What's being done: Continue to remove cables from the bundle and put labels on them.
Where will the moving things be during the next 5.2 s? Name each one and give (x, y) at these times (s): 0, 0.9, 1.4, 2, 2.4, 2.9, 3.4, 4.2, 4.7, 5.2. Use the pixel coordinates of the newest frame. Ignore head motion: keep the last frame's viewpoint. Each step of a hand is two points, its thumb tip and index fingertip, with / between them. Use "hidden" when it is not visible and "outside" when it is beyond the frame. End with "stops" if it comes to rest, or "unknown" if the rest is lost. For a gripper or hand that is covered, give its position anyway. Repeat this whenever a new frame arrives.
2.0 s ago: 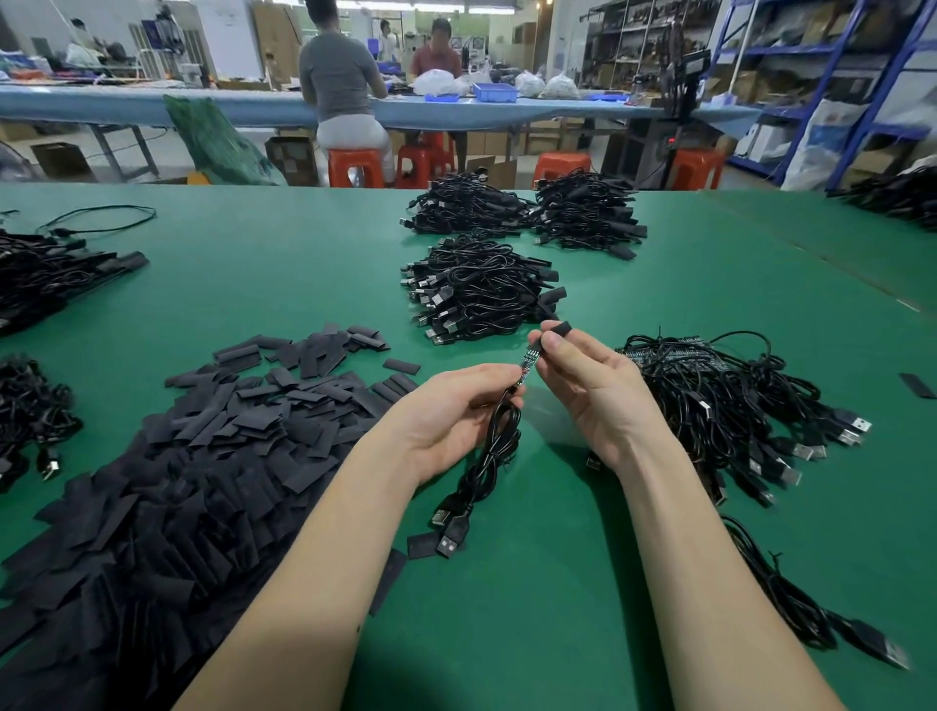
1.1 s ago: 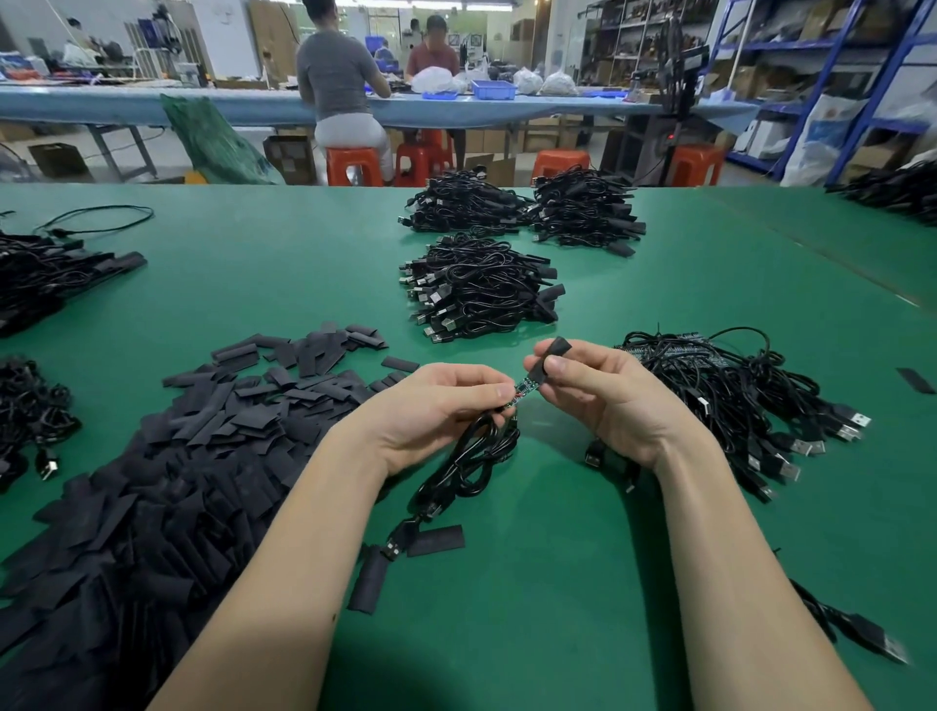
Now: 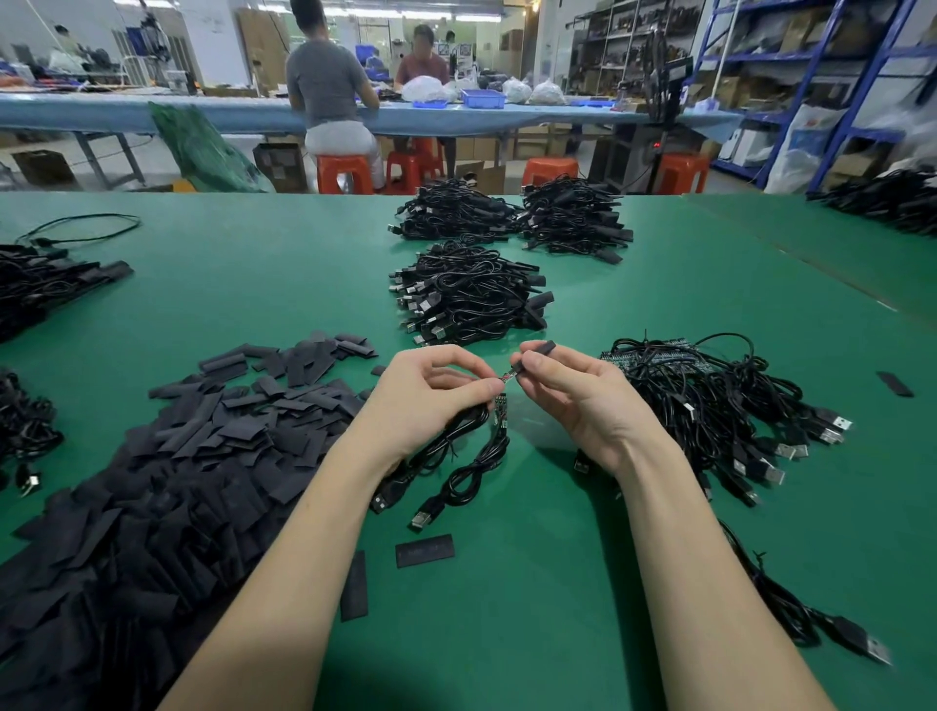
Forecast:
coiled black USB cable: (436, 444) (447, 443) (457, 423) (481, 388) (465, 366) (482, 255) (474, 255) hidden hidden hidden
coiled black USB cable: (464, 481) (464, 481) (464, 481) (464, 481) (464, 481) (464, 481) (464, 481) (505, 438) (501, 434) (498, 430)
flat black label sleeve: (534, 356) (519, 363) (508, 354) (533, 335) (536, 340) (526, 292) (517, 247) stops
flat black label sleeve: hidden hidden hidden hidden hidden hidden hidden hidden (424, 413) (460, 359)
left hand: (503, 388)/(494, 383) (502, 389)/(496, 375) (494, 369)/(488, 367) (507, 373)/(499, 362) (476, 371)/(481, 359) (463, 254)/(477, 249) (468, 263)/(472, 251) (527, 402)/(526, 397) unknown
right hand: (526, 362)/(519, 350) (512, 367)/(503, 360) (506, 346)/(515, 321) (524, 340)/(542, 317) (543, 326)/(554, 327) (512, 342)/(507, 354) (508, 354)/(502, 362) (517, 367)/(522, 376) (419, 408)/(414, 398) (450, 359)/(467, 366)

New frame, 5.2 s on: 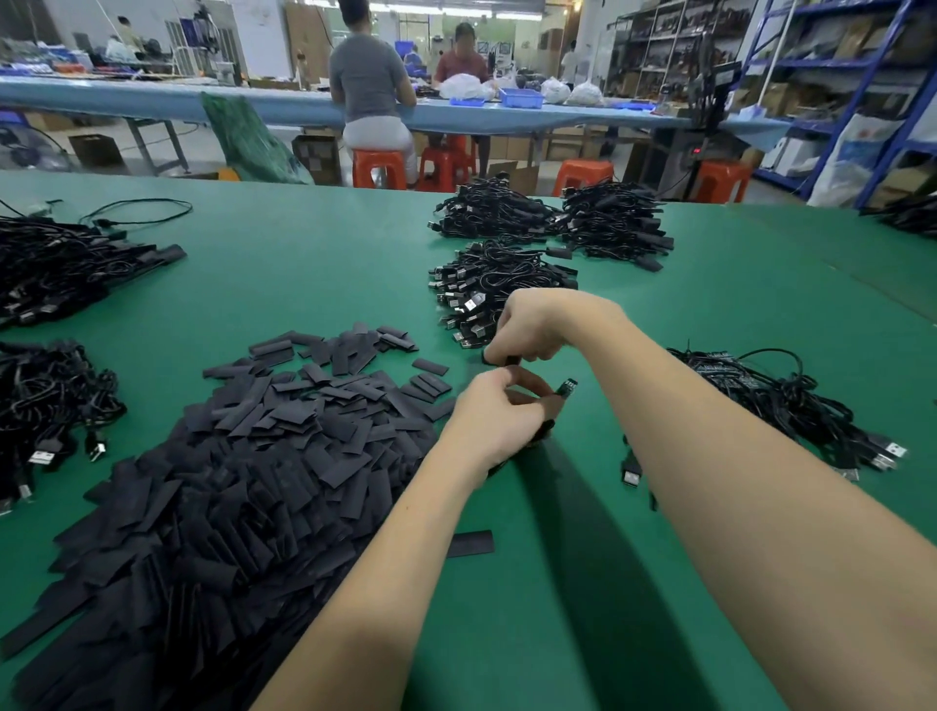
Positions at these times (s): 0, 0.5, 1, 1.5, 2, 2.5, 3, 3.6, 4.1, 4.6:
coiled black USB cable: (539, 431) (478, 438) (485, 446) (471, 452) (470, 449) (506, 425) (506, 396) (515, 392) (513, 423) (503, 435)
flat black label sleeve: (501, 359) (582, 349) (578, 358) (581, 371) (563, 373) (577, 369) (571, 371) (578, 366) (564, 351) (558, 359)
left hand: (564, 401)/(556, 397) (529, 382)/(523, 379) (545, 388)/(539, 385) (541, 402)/(541, 395) (542, 390)/(535, 385) (541, 403)/(541, 395) (545, 397)/(547, 393) (552, 388)/(552, 388) (552, 380)/(534, 364) (553, 387)/(529, 377)
right hand: (492, 358)/(507, 366) (567, 363)/(566, 345) (567, 366)/(566, 349) (578, 383)/(568, 358) (558, 387)/(548, 363) (569, 371)/(564, 365) (563, 372)/(555, 368) (573, 362)/(563, 366) (559, 349)/(565, 329) (553, 359)/(555, 341)

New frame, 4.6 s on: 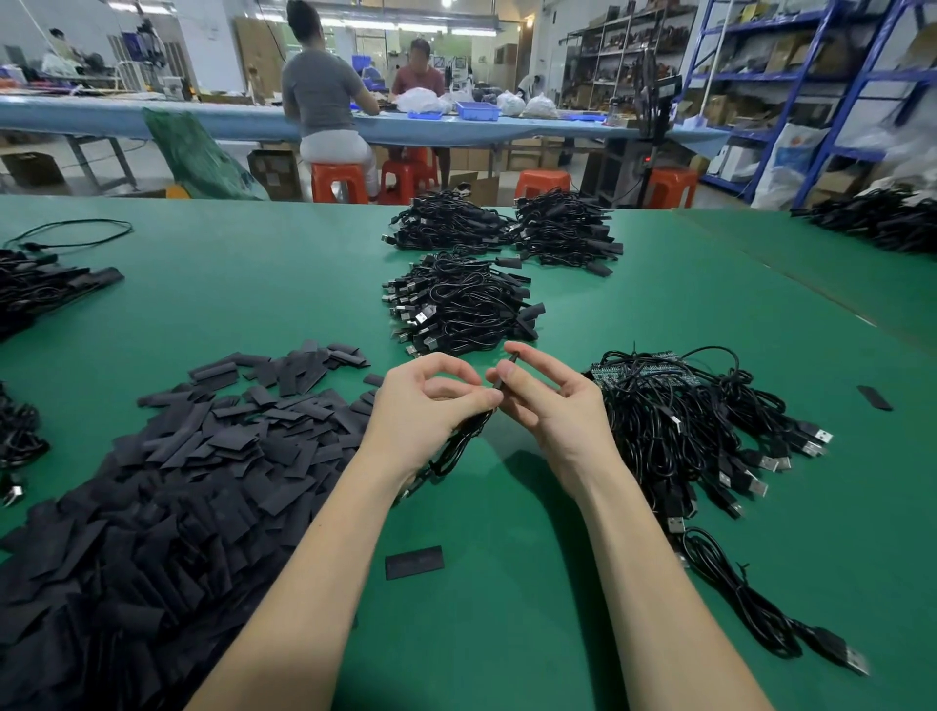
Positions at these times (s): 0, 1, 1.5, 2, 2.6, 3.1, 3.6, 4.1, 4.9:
coiled black USB cable: (452, 447) (485, 269) hidden hidden hidden hidden hidden hidden hidden
flat black label sleeve: (505, 368) (509, 261) hidden hidden hidden hidden hidden hidden hidden
bundle of USB cables on circuit board strip: (654, 425) (654, 425) (654, 425) (654, 425) (643, 444) (661, 422) (602, 426) (550, 457) (476, 474)
left hand: (501, 396)/(477, 387) (478, 263)/(487, 260) (473, 291)/(469, 272) (508, 310)/(512, 288) (616, 357)/(607, 361) (610, 327)/(612, 330) (521, 335)/(526, 336) (464, 355)/(473, 352) (412, 359)/(417, 362)
right hand: (499, 368)/(502, 349) (499, 367)/(496, 369) (510, 363)/(502, 365) (517, 366)/(509, 368) (622, 373)/(615, 380) (623, 351)/(654, 350) (695, 348)/(727, 314) (525, 316)/(535, 320) (544, 285)/(505, 339)

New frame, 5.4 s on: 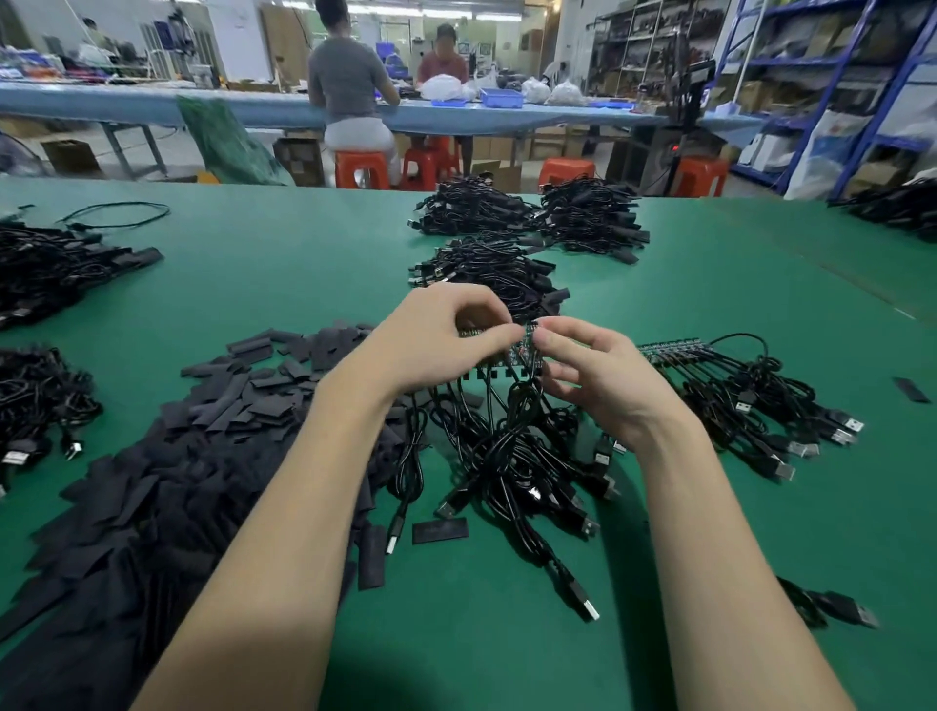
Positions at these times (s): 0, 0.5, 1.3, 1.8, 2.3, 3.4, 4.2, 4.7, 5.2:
bundle of USB cables on circuit board strip: (505, 452) (519, 475) (538, 486) stops
coiled black USB cable: hidden (544, 431) (498, 428) (497, 427) (496, 426) (466, 451) (472, 414) (468, 404) (485, 394)
flat black label sleeve: hidden hidden hidden (386, 403) (446, 293) (554, 324) (547, 307) (549, 308) (537, 306)
left hand: (521, 328)/(515, 329) (532, 355)/(530, 359) (506, 350)/(507, 346) unknown
right hand: (531, 335)/(527, 329) (529, 365)/(516, 357) (499, 307)/(513, 315) (378, 390)/(392, 375) (447, 294)/(461, 291) (549, 323)/(542, 305) (541, 308)/(537, 299) (546, 307)/(539, 307) (539, 296)/(548, 272)

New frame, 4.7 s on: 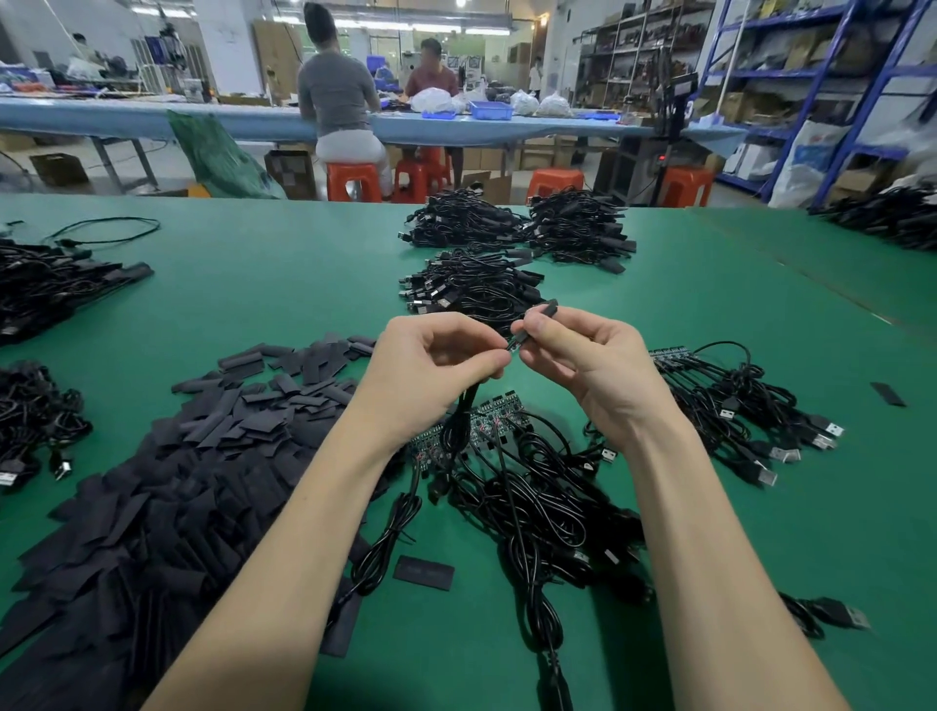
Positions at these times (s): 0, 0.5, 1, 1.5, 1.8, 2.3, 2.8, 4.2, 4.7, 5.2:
coiled black USB cable: (457, 418) (473, 408) (476, 393) (486, 264) (484, 267) hidden hidden hidden hidden hidden
flat black label sleeve: (534, 323) (523, 321) (525, 312) (531, 251) (512, 250) hidden hidden hidden hidden hidden
coiled black USB cable: hidden hidden hidden hidden hidden hidden (566, 438) hidden (515, 415) (514, 425)
flat black label sleeve: hidden hidden hidden hidden hidden hidden hidden hidden (441, 302) (558, 309)
left hand: (506, 361)/(505, 348) (517, 350)/(509, 334) (512, 345)/(502, 326) (500, 268)/(499, 257) (477, 272)/(477, 268) (520, 294)/(519, 297) (519, 378)/(519, 378) unknown
right hand: (531, 322)/(525, 322) (525, 311)/(533, 288) (531, 304)/(536, 292) (537, 340)/(542, 336) (527, 349)/(526, 352) (502, 397)/(510, 400) (513, 373)/(510, 372) unknown

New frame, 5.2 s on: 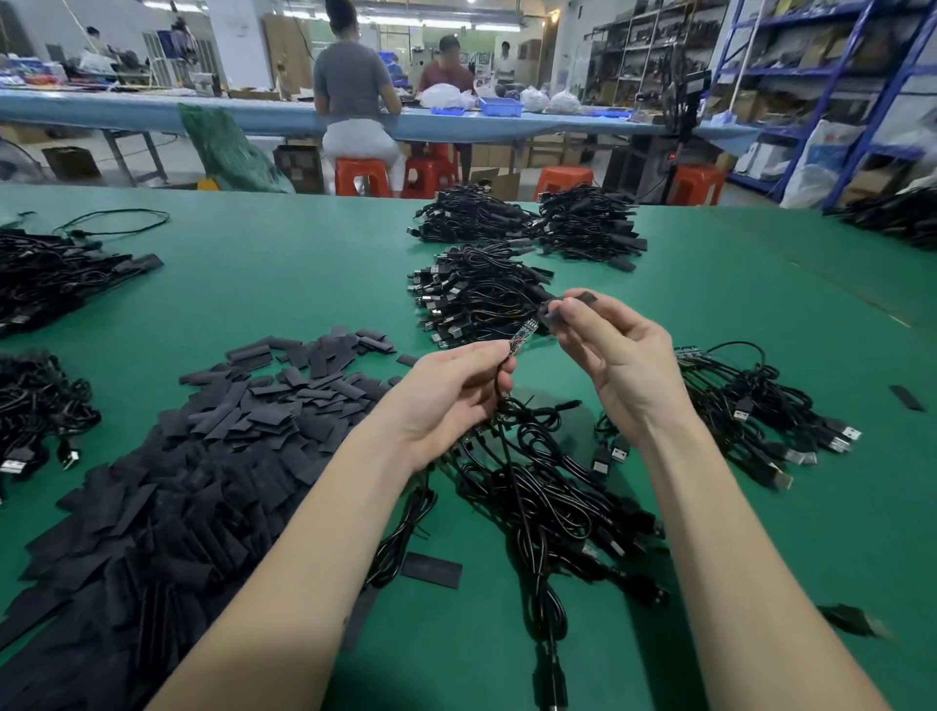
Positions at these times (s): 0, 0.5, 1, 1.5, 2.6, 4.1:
coiled black USB cable: (524, 422) (522, 416) (523, 419) (516, 406) (520, 397) (498, 286)
flat black label sleeve: (571, 305) (562, 317) (569, 327) (573, 315) (547, 315) hidden
left hand: (508, 351)/(519, 354) (515, 357)/(521, 355) (517, 360)/(532, 359) (536, 356)/(532, 345) (535, 345)/(528, 341) (496, 305)/(495, 286)
right hand: (566, 308)/(565, 297) (553, 323)/(556, 308) (561, 342)/(563, 317) (569, 313)/(562, 312) (541, 318)/(546, 297) (567, 330)/(557, 338)

